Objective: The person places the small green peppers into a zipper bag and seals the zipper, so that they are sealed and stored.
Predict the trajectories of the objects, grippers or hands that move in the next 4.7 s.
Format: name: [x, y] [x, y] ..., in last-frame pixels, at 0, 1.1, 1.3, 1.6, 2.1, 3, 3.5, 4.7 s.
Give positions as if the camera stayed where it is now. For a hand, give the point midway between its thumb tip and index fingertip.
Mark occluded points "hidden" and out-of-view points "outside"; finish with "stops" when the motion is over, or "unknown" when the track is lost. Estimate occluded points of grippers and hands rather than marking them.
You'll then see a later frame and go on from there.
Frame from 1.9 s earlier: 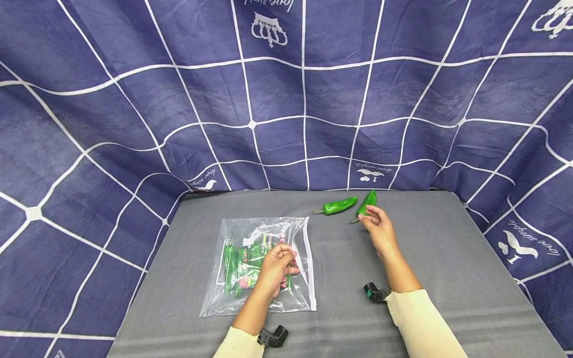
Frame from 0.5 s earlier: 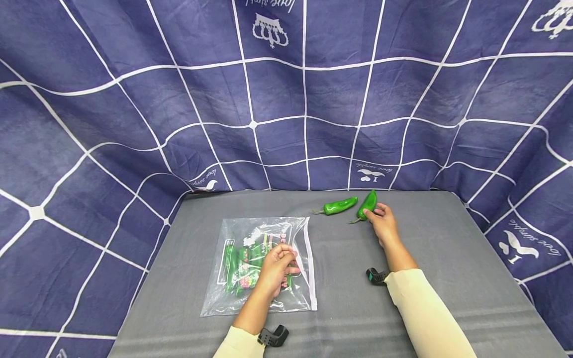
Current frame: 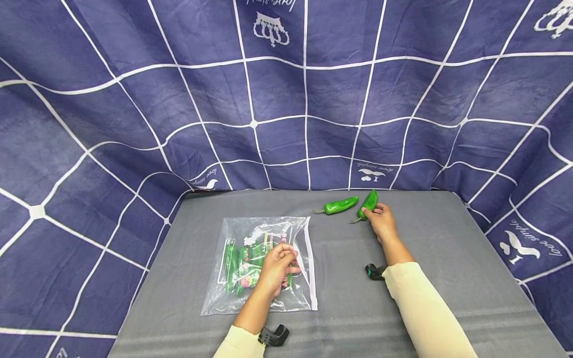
small green pepper: [369, 203] [364, 202] [364, 202] [366, 201] [367, 200] [368, 204] [363, 212] [350, 227]
right hand: [371, 207] [366, 212] [366, 212] [366, 210] [368, 209] [367, 216] [362, 219] [346, 233]

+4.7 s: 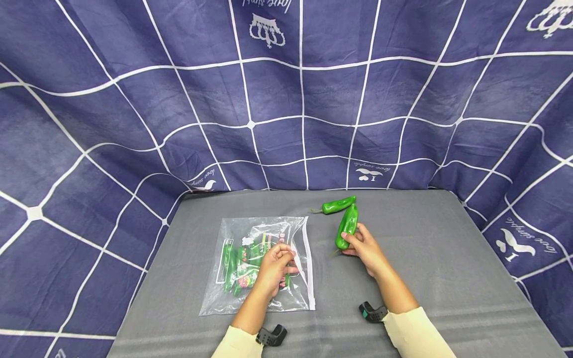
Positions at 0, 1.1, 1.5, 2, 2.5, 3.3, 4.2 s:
small green pepper: [347, 226] [326, 240] [318, 244] [310, 249] [306, 252] [300, 255] [293, 259]
right hand: [344, 232] [322, 249] [315, 252] [308, 258] [303, 261] [301, 261] [296, 262]

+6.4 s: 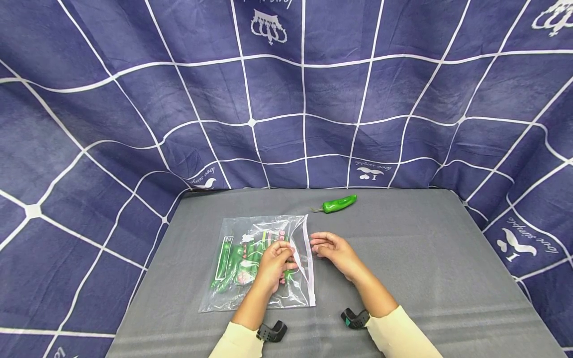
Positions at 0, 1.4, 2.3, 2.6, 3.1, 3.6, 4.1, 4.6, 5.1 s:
right hand: [312, 245] [329, 218] [344, 207] [346, 206] [343, 204] [338, 201] stops

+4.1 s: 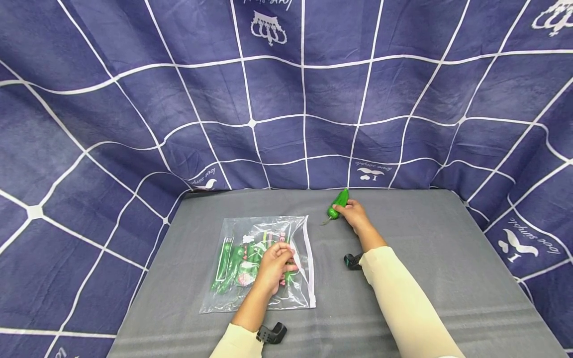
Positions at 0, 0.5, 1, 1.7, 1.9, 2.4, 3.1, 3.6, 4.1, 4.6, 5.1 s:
small green pepper: [338, 203] [338, 204] [336, 203] [339, 200] [339, 200] [339, 196] [341, 202] [336, 209] [330, 217] [323, 225] [313, 239]
right hand: [338, 205] [338, 208] [338, 206] [341, 204] [342, 204] [343, 202] [344, 209] [339, 217] [332, 226] [323, 235] [312, 246]

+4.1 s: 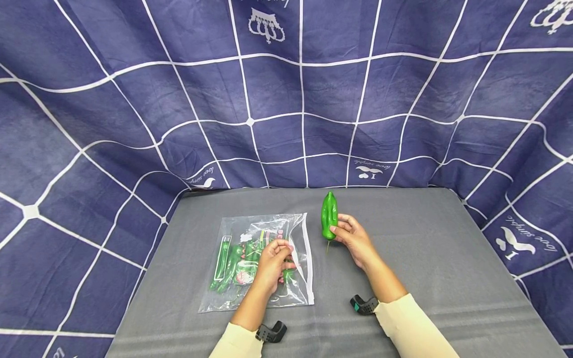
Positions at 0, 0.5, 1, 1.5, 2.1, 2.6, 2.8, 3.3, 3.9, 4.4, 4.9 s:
small green pepper: [329, 216] [321, 224] [312, 237] [303, 245] [297, 251] [291, 254] [289, 256] [287, 258] [293, 245] [301, 237] [306, 228]
clear plastic zipper bag: [259, 261] [258, 261] [259, 261] [259, 260] [259, 260] [259, 259] [258, 259] [261, 257] [266, 252] [277, 247] [283, 236]
left hand: [289, 251] [288, 249] [288, 249] [288, 248] [289, 246] [288, 244] [288, 242] [286, 239] [280, 228] [274, 214] [274, 203]
right hand: [331, 225] [321, 234] [311, 245] [303, 254] [297, 260] [294, 259] [292, 259] [289, 259] [294, 251] [300, 248] [299, 256]

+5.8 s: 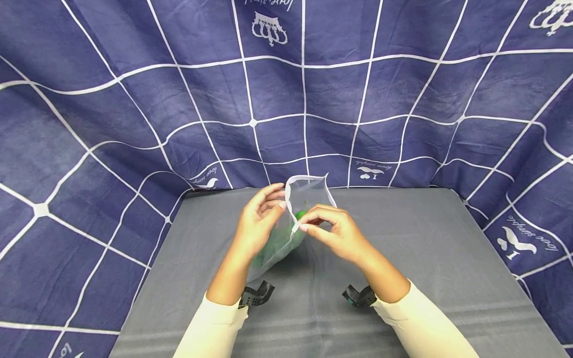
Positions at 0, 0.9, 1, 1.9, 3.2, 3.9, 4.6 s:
clear plastic zipper bag: [288, 225] [297, 229] [299, 229] [307, 230] [309, 236] stops
left hand: [280, 195] [282, 190] [280, 186] [276, 195] [272, 203] [269, 202] [266, 202]
right hand: [297, 229] [293, 190] [291, 187] [281, 193] [279, 203] [284, 204] [286, 205]

